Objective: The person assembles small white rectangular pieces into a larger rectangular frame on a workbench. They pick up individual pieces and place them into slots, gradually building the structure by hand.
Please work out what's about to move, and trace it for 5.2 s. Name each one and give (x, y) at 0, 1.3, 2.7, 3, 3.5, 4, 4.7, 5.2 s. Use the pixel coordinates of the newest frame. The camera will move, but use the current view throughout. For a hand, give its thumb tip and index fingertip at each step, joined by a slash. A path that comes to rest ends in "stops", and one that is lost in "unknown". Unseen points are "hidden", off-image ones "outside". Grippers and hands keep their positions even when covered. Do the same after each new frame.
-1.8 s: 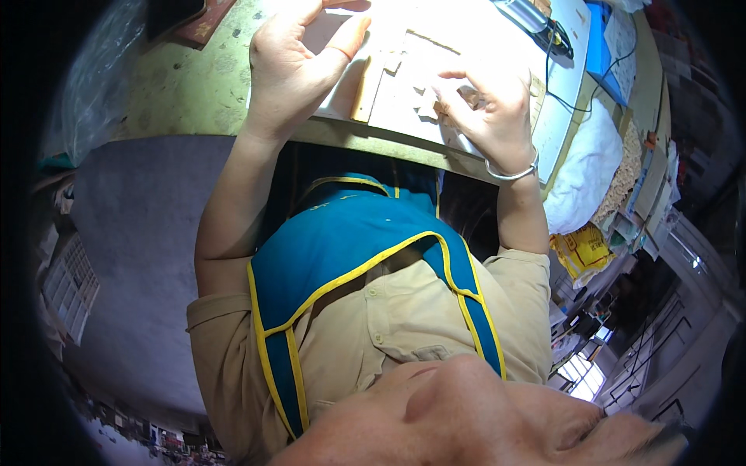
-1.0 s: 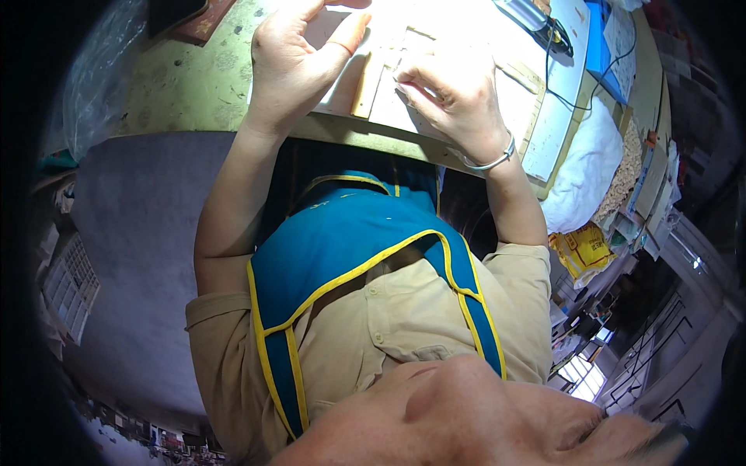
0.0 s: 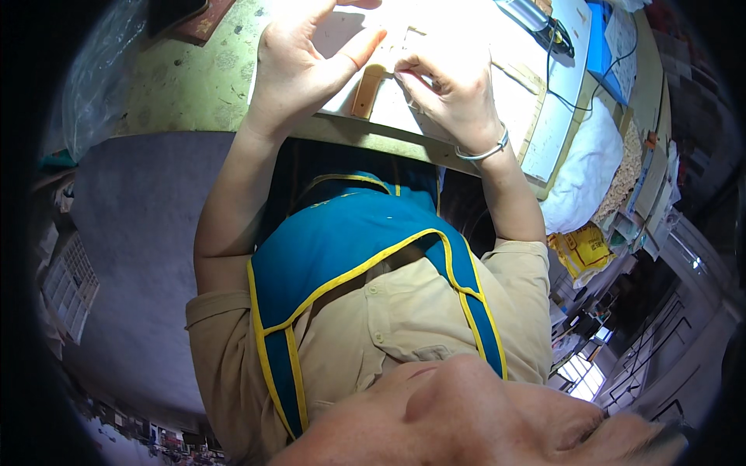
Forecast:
small white rectangular tile: hidden hidden hidden hidden hidden (422, 104) (405, 111) (395, 96)
left hand: (381, 28)/outside (311, 32)/(367, 10) (340, 37)/(333, 11) stops
right hand: (393, 82)/(390, 68) (426, 60)/(413, 42) (388, 102)/(393, 91) (386, 105)/(389, 85) (414, 103)/(418, 85) (429, 112)/(432, 98) (407, 119)/(411, 110) (396, 112)/(396, 98)

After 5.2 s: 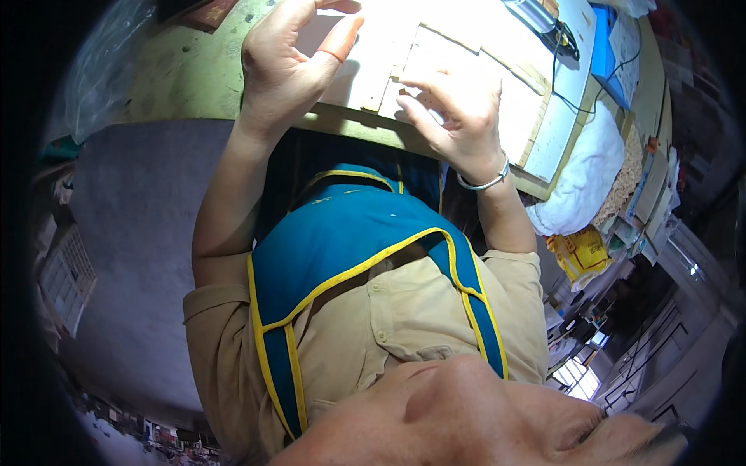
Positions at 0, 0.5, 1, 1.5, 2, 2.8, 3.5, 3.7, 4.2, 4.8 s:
small white rectangular tile: (403, 91) (403, 86) (395, 95) (391, 86) (392, 85) stops
small white rectangular tile: hidden hidden hidden hidden hidden hidden (441, 109) (434, 115) (427, 105) (406, 117)
left hand: (354, 27)/(348, 3) (354, 26)/(349, 1) (353, 29)/(350, 4) (353, 28)/(350, 5) (354, 28)/(349, 6) (371, 100)/(402, 44) (356, 46)/(352, 25) (355, 45)/(353, 19) (357, 42)/(357, 22) (360, 47)/(360, 22)
right hand: (403, 107)/(404, 93) (409, 103)/(402, 86) (401, 105)/(410, 102) (395, 99)/(404, 91) (396, 101)/(401, 91) (398, 95)/(404, 73) (447, 119)/(452, 110) (438, 120)/(442, 116) (430, 115)/(433, 106) (414, 122)/(415, 119)

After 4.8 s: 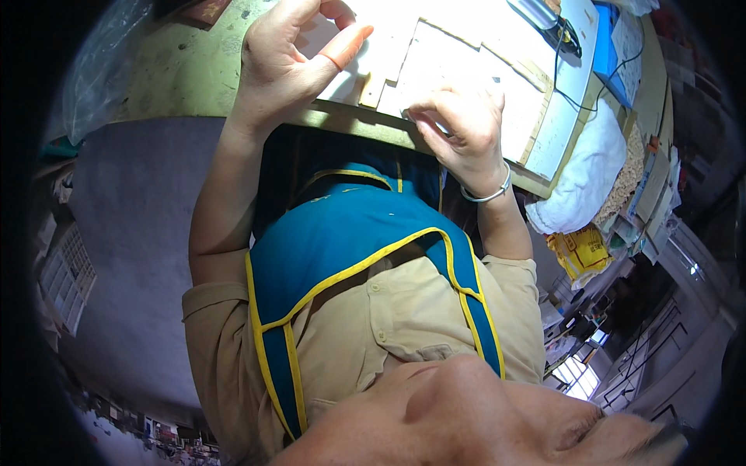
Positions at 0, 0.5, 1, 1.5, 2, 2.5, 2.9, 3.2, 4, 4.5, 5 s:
small white rectangular tile: (406, 113) (390, 104) (388, 89) stops
small white rectangular tile: hidden hidden hidden hidden (436, 100) (430, 109) (432, 109) (404, 109) (384, 99) stops
small white rectangular tile: hidden hidden hidden hidden hidden hidden hidden hidden hidden (462, 125) (442, 121)
right hand: (414, 118)/(415, 115) (401, 110)/(399, 102) (389, 107)/(391, 95) (442, 99)/(446, 88) (438, 105)/(442, 98) (437, 112)/(436, 103) (442, 117)/(444, 106) (411, 116)/(413, 107) (391, 108)/(395, 102) (462, 132)/(470, 124) (444, 127)/(450, 120)

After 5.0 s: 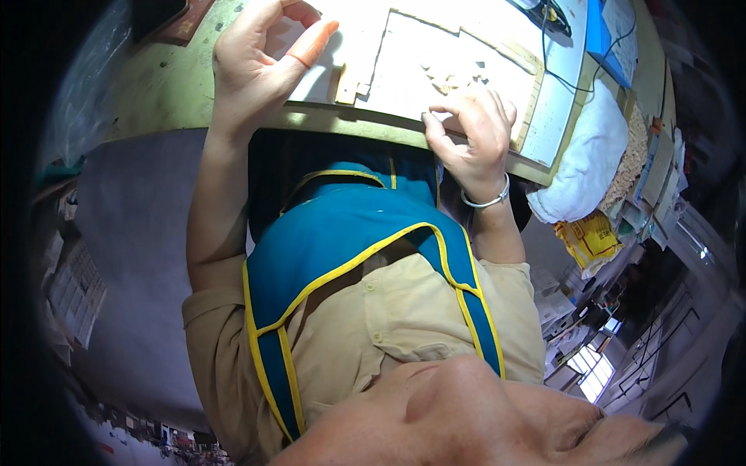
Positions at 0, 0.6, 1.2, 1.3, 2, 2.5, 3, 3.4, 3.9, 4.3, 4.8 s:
small white rectangular tile: (427, 112) (383, 107) (365, 102) (364, 103) (365, 98) (363, 100) (364, 96) (360, 95) hidden hidden hidden
left hand: (326, 33)/(321, 10) (329, 33)/(323, 20) (330, 28)/(326, 17) (330, 28)/(325, 17) (350, 89)/(366, 28) (361, 106)/(368, 37) (355, 101)/(358, 28) (354, 104)/(353, 46) (357, 100)/(354, 83) (357, 101)/(349, 88) (355, 99)/(357, 85)
right hand: (430, 118)/(434, 110) (397, 116)/(397, 109) (376, 113)/(380, 108) (373, 113)/(377, 108) (371, 109)/(374, 102) (372, 110)/(370, 100) (379, 114)/(372, 98) (377, 105)/(369, 88) (379, 101)/(380, 85) (397, 119)/(410, 95) (382, 96)/(363, 72)

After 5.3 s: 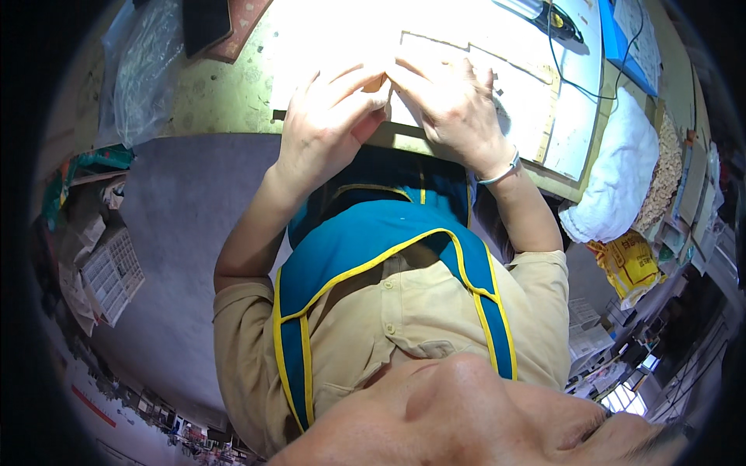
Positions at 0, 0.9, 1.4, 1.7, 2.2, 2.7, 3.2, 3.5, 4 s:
small white rectangular tile: hidden (473, 83) (443, 77) (420, 53) (414, 50) (412, 48) (412, 44) (422, 50) (493, 32)
right hand: (416, 98)/(385, 75) (475, 89)/(480, 73) (438, 89)/(450, 78) (419, 72)/(425, 53) (425, 65)/(427, 48) (419, 61)/(419, 45) (418, 66)/(417, 47) (429, 63)/(430, 46) (492, 40)/(492, 30)

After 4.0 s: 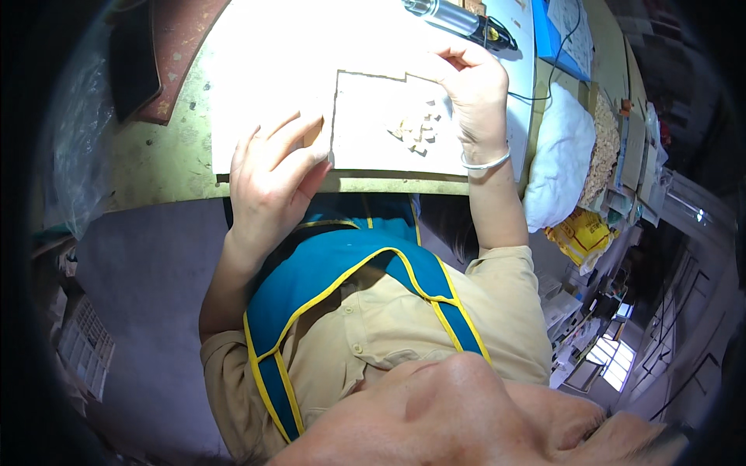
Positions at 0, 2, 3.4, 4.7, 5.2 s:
small white rectangular tile: hidden (364, 116) (357, 109) (341, 78) (340, 76)
right hand: (428, 65)/(428, 54) (371, 111)/(368, 101) (362, 106)/(358, 96) (349, 93)/(349, 72) (344, 85)/(349, 71)

